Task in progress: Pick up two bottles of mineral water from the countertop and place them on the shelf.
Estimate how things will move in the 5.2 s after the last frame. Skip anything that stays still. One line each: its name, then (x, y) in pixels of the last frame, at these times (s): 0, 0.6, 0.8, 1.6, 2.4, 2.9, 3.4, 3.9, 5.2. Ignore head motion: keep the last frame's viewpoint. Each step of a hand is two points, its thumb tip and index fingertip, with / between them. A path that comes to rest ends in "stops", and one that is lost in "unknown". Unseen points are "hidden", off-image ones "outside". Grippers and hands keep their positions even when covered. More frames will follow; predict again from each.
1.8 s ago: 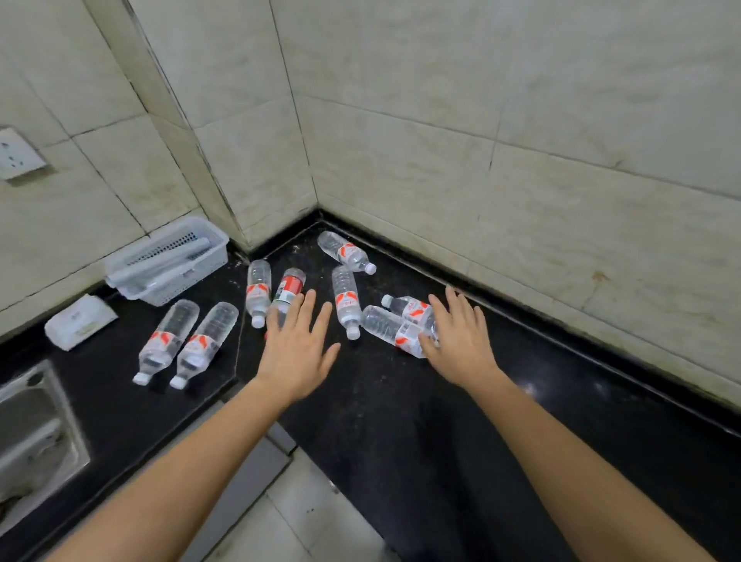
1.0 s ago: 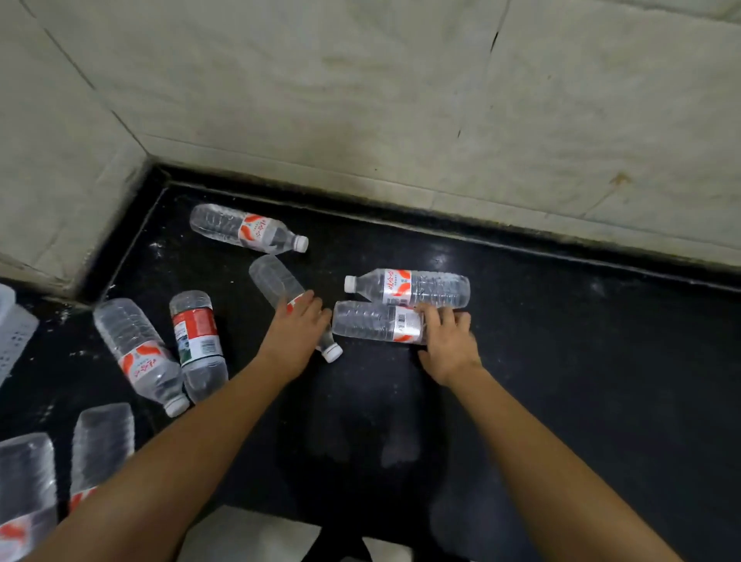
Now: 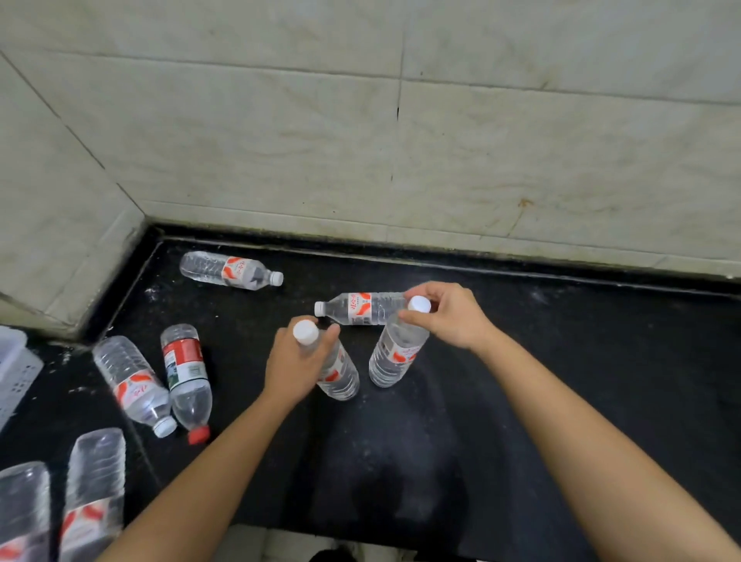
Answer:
white-capped water bottle: (329, 364) (320, 357) (360, 364) outside outside outside outside outside hidden
white-capped water bottle: (398, 345) (394, 358) (444, 389) outside hidden outside outside outside hidden
left hand: (335, 328)/(319, 329) (311, 312)/(306, 314) (370, 310)/(372, 321) unknown
right hand: (399, 316)/(405, 303) (399, 335)/(400, 331) (455, 353)/(459, 357) unknown

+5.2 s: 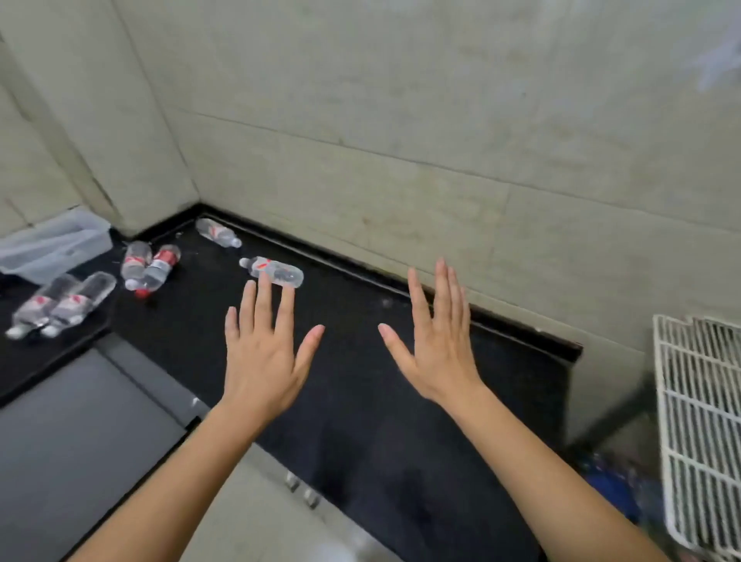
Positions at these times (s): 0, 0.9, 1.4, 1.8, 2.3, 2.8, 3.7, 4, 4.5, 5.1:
white-capped water bottle: (218, 233) (218, 233) (218, 233) (214, 234) (217, 271) (212, 284) (223, 174) (197, 241) (337, 490) outside
white-capped water bottle: (273, 272) (273, 272) (273, 272) (275, 276) (262, 289) (247, 304) (229, 217) (221, 336) outside outside
left hand: (315, 326)/(283, 291) (136, 251)/(121, 235) (186, 242)/(185, 218) (208, 242)/(226, 223) (229, 260)/(229, 252) (214, 277)/(210, 276) (207, 139)/(239, 164) (175, 204)/(239, 229) (324, 476)/(417, 485) outside
right hand: (386, 324)/(417, 268) (185, 267)/(202, 235) (232, 248)/(253, 221) (258, 278)/(267, 252) (243, 280)/(272, 266) (229, 288)/(248, 293) (199, 174)/(238, 201) (166, 283)/(252, 316) unknown

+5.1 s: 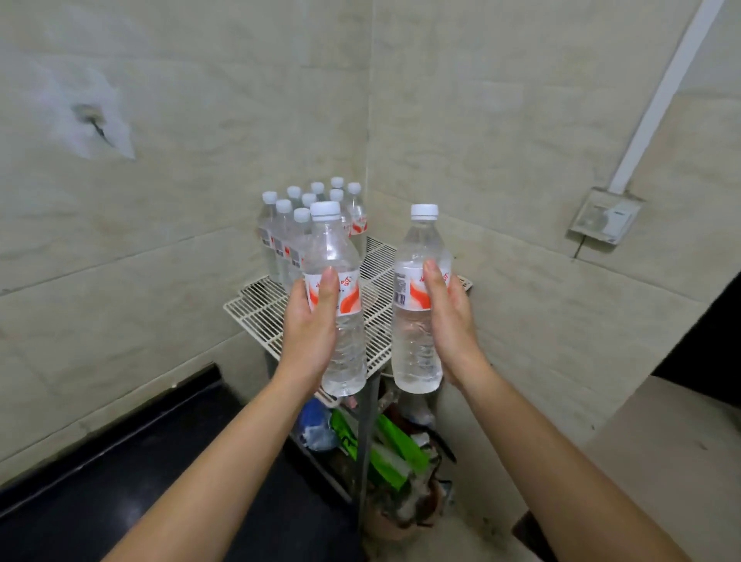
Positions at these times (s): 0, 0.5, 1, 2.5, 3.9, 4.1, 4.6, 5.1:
white-capped water bottle: (336, 300) (351, 260) (378, 258) (352, 242) stops
white-capped water bottle: (420, 299) (397, 260) (409, 243) (370, 233) stops
left hand: (332, 265)/(335, 265) (364, 233)/(346, 230) (398, 239)/(371, 227) (336, 182)/(312, 166) unknown
right hand: (423, 261)/(414, 263) (388, 238)/(391, 237) (408, 222)/(402, 207) (376, 163)/(370, 149) unknown

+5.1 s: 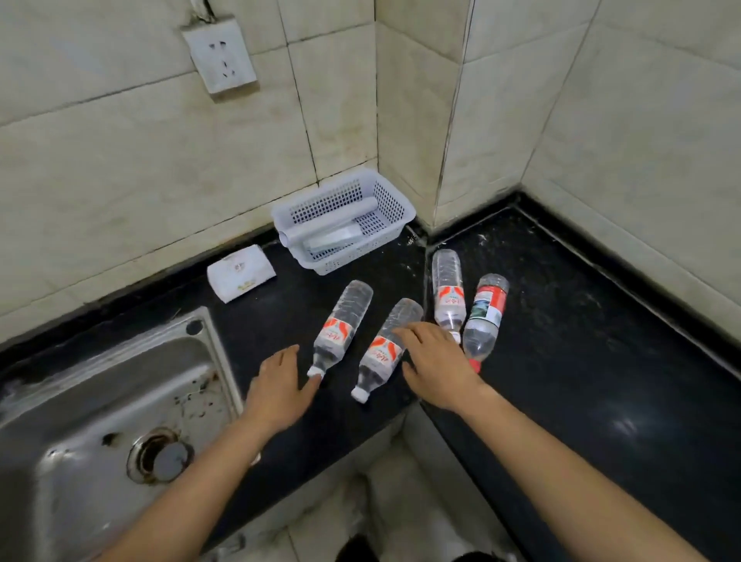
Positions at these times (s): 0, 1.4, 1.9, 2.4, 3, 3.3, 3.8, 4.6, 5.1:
white-capped water bottle: (340, 327) (348, 317) (386, 308) outside hidden hidden hidden hidden hidden
white-capped water bottle: (387, 349) (389, 330) (472, 345) outside hidden hidden hidden hidden hidden
left hand: (318, 373)/(291, 342) (357, 301)/(355, 293) (411, 266)/(410, 276) outside unknown
right hand: (405, 362)/(395, 326) (374, 317)/(389, 302) (513, 305)/(512, 325) unknown

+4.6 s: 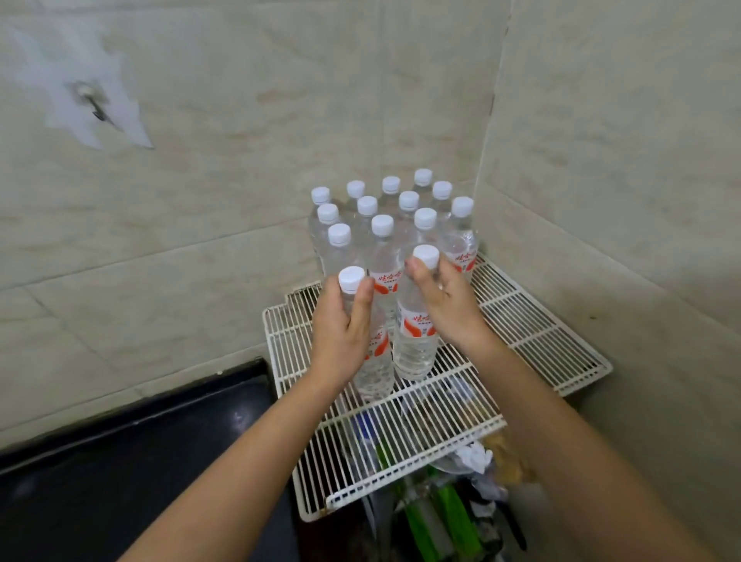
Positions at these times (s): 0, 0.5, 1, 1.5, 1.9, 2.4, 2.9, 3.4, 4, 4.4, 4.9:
white-capped water bottle: (367, 338) (373, 335) (363, 311) (361, 309) (365, 303) stops
white-capped water bottle: (418, 316) (415, 319) (404, 298) (402, 298) (406, 293) stops
left hand: (367, 277)/(368, 278) (384, 390)/(362, 348) (374, 358)/(348, 327) (370, 354)/(349, 324) (362, 373)/(334, 341) (167, 480)/(128, 447) outside unknown
right hand: (409, 259)/(400, 263) (406, 380)/(423, 328) (399, 348)/(406, 311) (401, 348)/(409, 308) (417, 348)/(443, 309) (269, 430)/(297, 371) outside outside outside outside outside

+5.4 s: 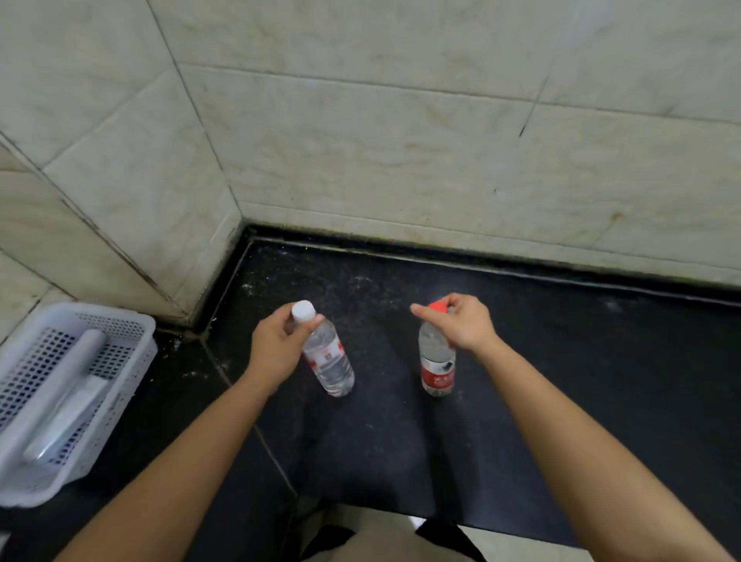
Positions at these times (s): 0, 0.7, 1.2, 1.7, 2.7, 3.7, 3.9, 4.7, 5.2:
white-capped water bottle: (325, 351) (375, 372) (382, 366) (547, 387) outside outside outside outside outside
red-capped water bottle: (437, 351) (473, 370) (484, 387) (688, 508) hidden outside outside outside outside
left hand: (319, 319)/(312, 310) (381, 347)/(377, 339) (399, 331)/(388, 340) (614, 341)/(578, 346) unknown
right hand: (413, 306)/(433, 317) (468, 342)/(476, 338) (494, 366)/(502, 361) outside unknown

